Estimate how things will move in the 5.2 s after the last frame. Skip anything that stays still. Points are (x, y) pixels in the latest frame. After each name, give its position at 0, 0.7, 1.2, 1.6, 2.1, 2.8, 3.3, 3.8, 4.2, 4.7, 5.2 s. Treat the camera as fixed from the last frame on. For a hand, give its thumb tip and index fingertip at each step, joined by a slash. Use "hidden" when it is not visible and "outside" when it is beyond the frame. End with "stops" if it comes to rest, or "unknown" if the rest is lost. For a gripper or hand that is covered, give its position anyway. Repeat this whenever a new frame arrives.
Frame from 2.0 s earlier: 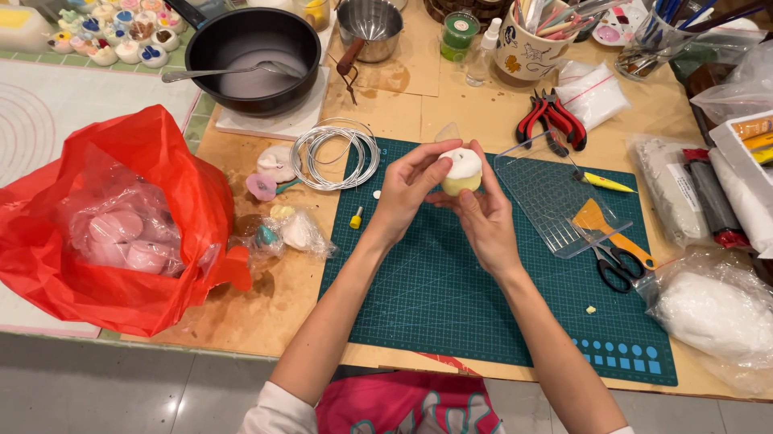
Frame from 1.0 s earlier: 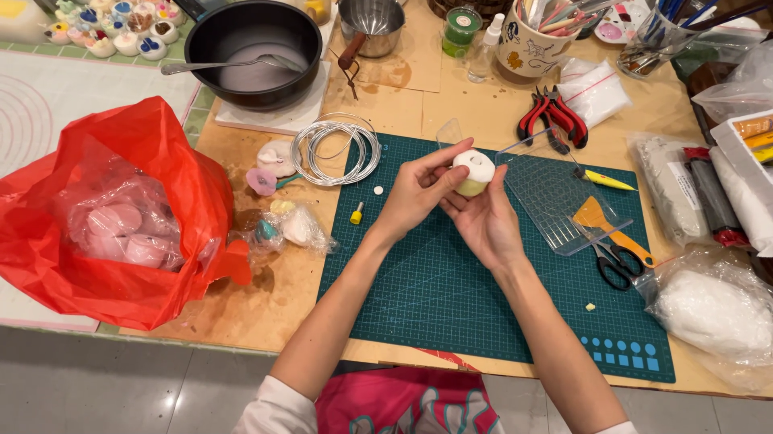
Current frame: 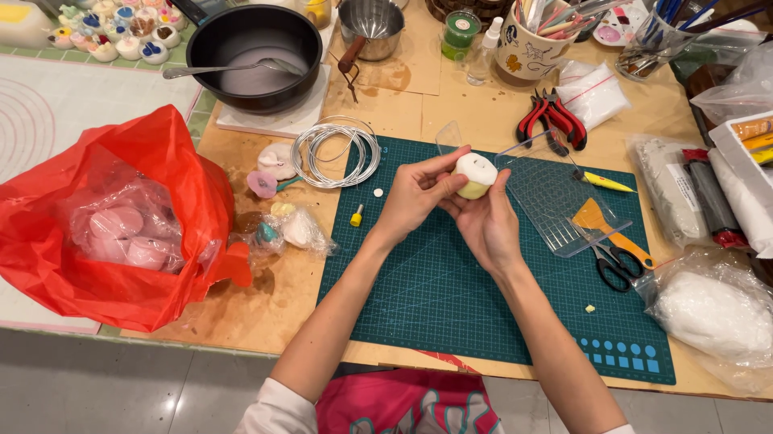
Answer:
yellow and white clay-covered LED candle: (475, 175) (471, 171) (476, 185) (472, 189) (475, 189) (471, 186) (437, 180) (460, 170) stops
left hand: (462, 178)/(468, 147) (472, 193)/(466, 150) (483, 212)/(475, 164) (481, 215)/(478, 168) (486, 222)/(480, 156) (468, 198)/(479, 162) (441, 191)/(444, 166) (455, 195)/(458, 147) (451, 190)/(459, 146) (451, 191)/(456, 150) (461, 198)/(459, 153)
right hand: (510, 171)/(458, 162) (498, 170)/(472, 142) (508, 169)/(469, 153) (500, 170)/(461, 159) (503, 170)/(467, 162) (495, 169)/(457, 167) (472, 175)/(447, 164) (463, 187)/(478, 151) (486, 180)/(471, 146) (479, 182)/(466, 149) (485, 179)/(472, 146)

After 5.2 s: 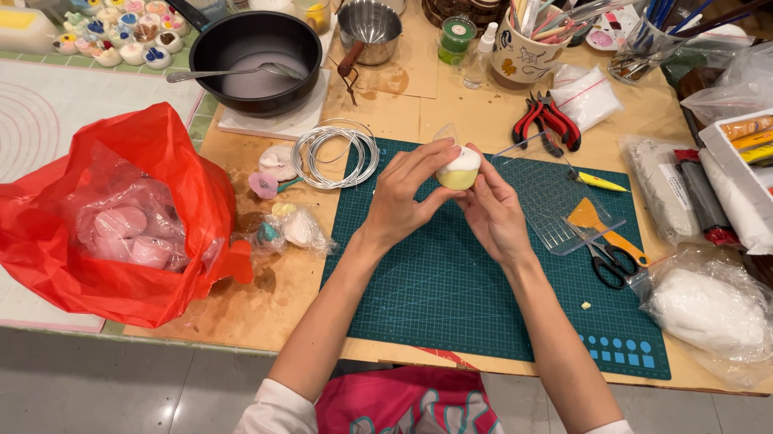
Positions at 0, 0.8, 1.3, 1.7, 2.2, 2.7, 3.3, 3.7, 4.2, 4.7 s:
yellow and white clay-covered LED candle: (459, 169) (457, 177) (432, 186) (432, 190) (432, 189) (435, 193) (440, 190) (442, 186) (435, 165) (446, 170)
left hand: (458, 196)/(455, 151) (455, 200)/(459, 157) (430, 209)/(436, 160) (439, 199)/(434, 164) (445, 208)/(439, 160) (444, 217)/(441, 177) (435, 210)/(445, 168) (432, 200)/(450, 159) (416, 152)/(435, 144) (444, 181)/(445, 152)
right hand: (480, 177)/(468, 146) (463, 191)/(468, 157) (462, 204)/(456, 166) (451, 200)/(451, 172) (458, 195)/(451, 174) (463, 192)/(455, 171) (470, 181)/(431, 184) (468, 183)/(438, 180) (455, 187)/(434, 183) (474, 177)/(450, 176)

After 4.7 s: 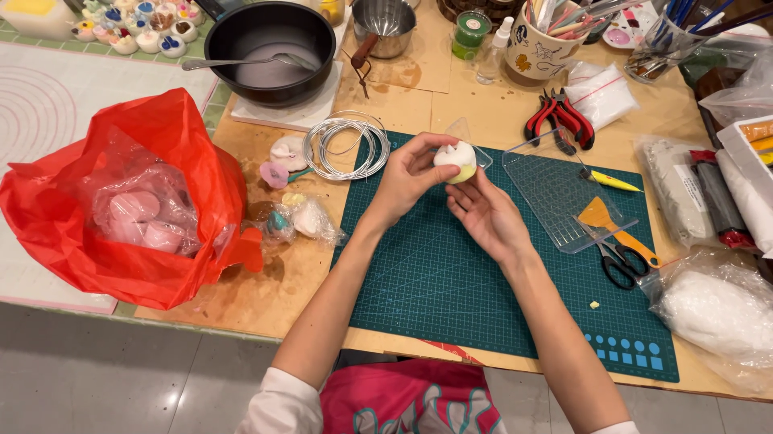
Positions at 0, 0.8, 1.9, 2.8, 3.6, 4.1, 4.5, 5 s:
yellow and white clay-covered LED candle: (455, 162) (472, 170) (471, 174) (475, 178) (468, 180) (465, 185) (463, 186) (468, 182)
left hand: (454, 171)/(455, 143) (475, 192)/(471, 151) (477, 198)/(474, 155) (480, 206)/(481, 162) (464, 177)/(471, 158) (460, 175)/(468, 163) (460, 175)/(466, 167) (468, 189)/(476, 159)
right hand: (483, 170)/(460, 168) (502, 169)/(469, 163) (475, 186)/(460, 173) (505, 167)/(466, 161) (483, 173)/(455, 170) (478, 174)/(452, 176) (479, 173)/(449, 180) (486, 170)/(456, 169)

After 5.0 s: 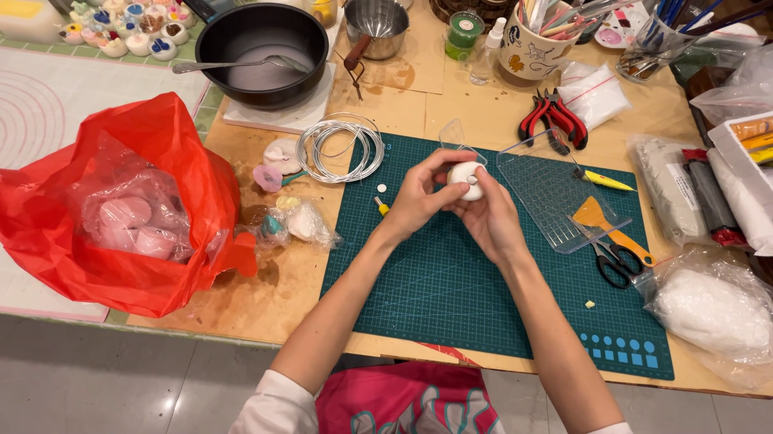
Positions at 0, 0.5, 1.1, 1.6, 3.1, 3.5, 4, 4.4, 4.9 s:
left hand: (467, 187)/(474, 157) (471, 197)/(479, 158) (477, 192)/(476, 152) (477, 191)/(479, 156) (467, 175)/(474, 150) (476, 188)/(478, 152) (480, 199)/(487, 164) (475, 197)/(481, 162) (474, 187)/(469, 142)
right hand: (483, 168)/(454, 168) (487, 170)/(459, 169) (490, 169)/(460, 161) (490, 170)/(460, 159) (494, 165)/(459, 161) (489, 166)/(458, 156) (499, 165)/(468, 162) (498, 164)/(458, 165) (490, 170)/(455, 164)

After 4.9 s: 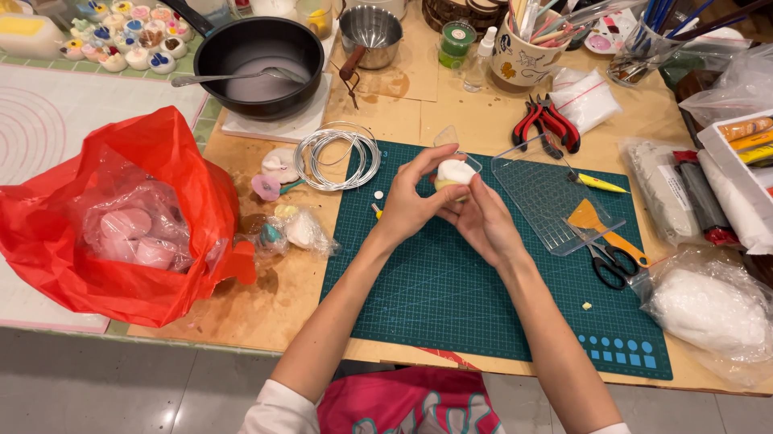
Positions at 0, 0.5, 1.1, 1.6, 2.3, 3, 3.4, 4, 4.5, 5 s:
yellow and white clay-covered LED candle: (455, 177) (463, 173) (464, 172) (466, 176) (472, 176) (456, 167) (460, 169) (463, 186) (441, 207) (447, 205)
left hand: (465, 192)/(459, 147) (471, 200)/(463, 148) (467, 199)/(458, 144) (459, 192)/(469, 160) (460, 192)/(470, 158) (451, 184)/(443, 150) (453, 190)/(450, 154) (452, 213)/(458, 167) (420, 187)/(426, 163) (456, 219)/(455, 187)
right hand: (480, 175)/(447, 170) (484, 177)/(450, 165) (481, 178)/(452, 165) (496, 169)/(462, 168) (498, 167)/(461, 165) (500, 172)/(474, 146) (469, 186)/(463, 148) (460, 201)/(463, 167) (452, 237)/(449, 175) (472, 211)/(461, 184)

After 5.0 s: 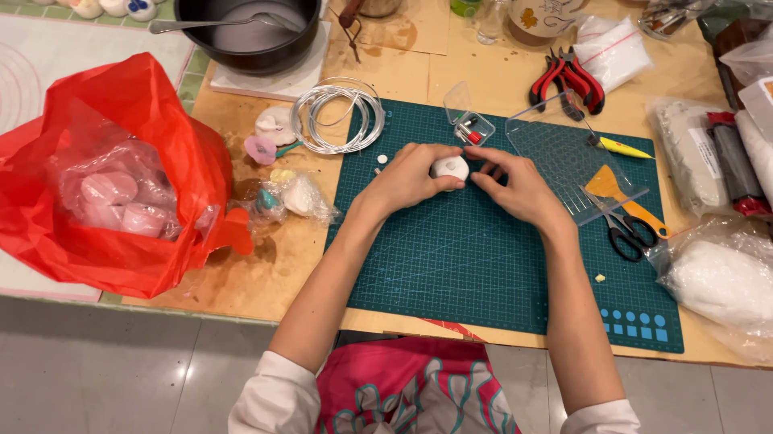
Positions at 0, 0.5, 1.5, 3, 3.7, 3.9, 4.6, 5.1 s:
yellow and white clay-covered LED candle: (451, 171) (443, 144) (443, 150) (465, 155) (469, 162) (465, 163) (471, 159) (472, 158)
left hand: (460, 187)/(460, 152) (443, 156)/(449, 117) (446, 165)/(452, 114) (468, 165)/(479, 145) (465, 168)/(476, 148) (462, 167)/(474, 154) (468, 164)/(477, 138) (471, 166)/(478, 146)
right hand: (477, 178)/(467, 149) (487, 146)/(463, 141) (484, 141)/(436, 146) (493, 141)/(449, 143) (496, 136)/(442, 143) (488, 141)/(443, 139) (499, 138)/(454, 137) (497, 136)/(450, 137)

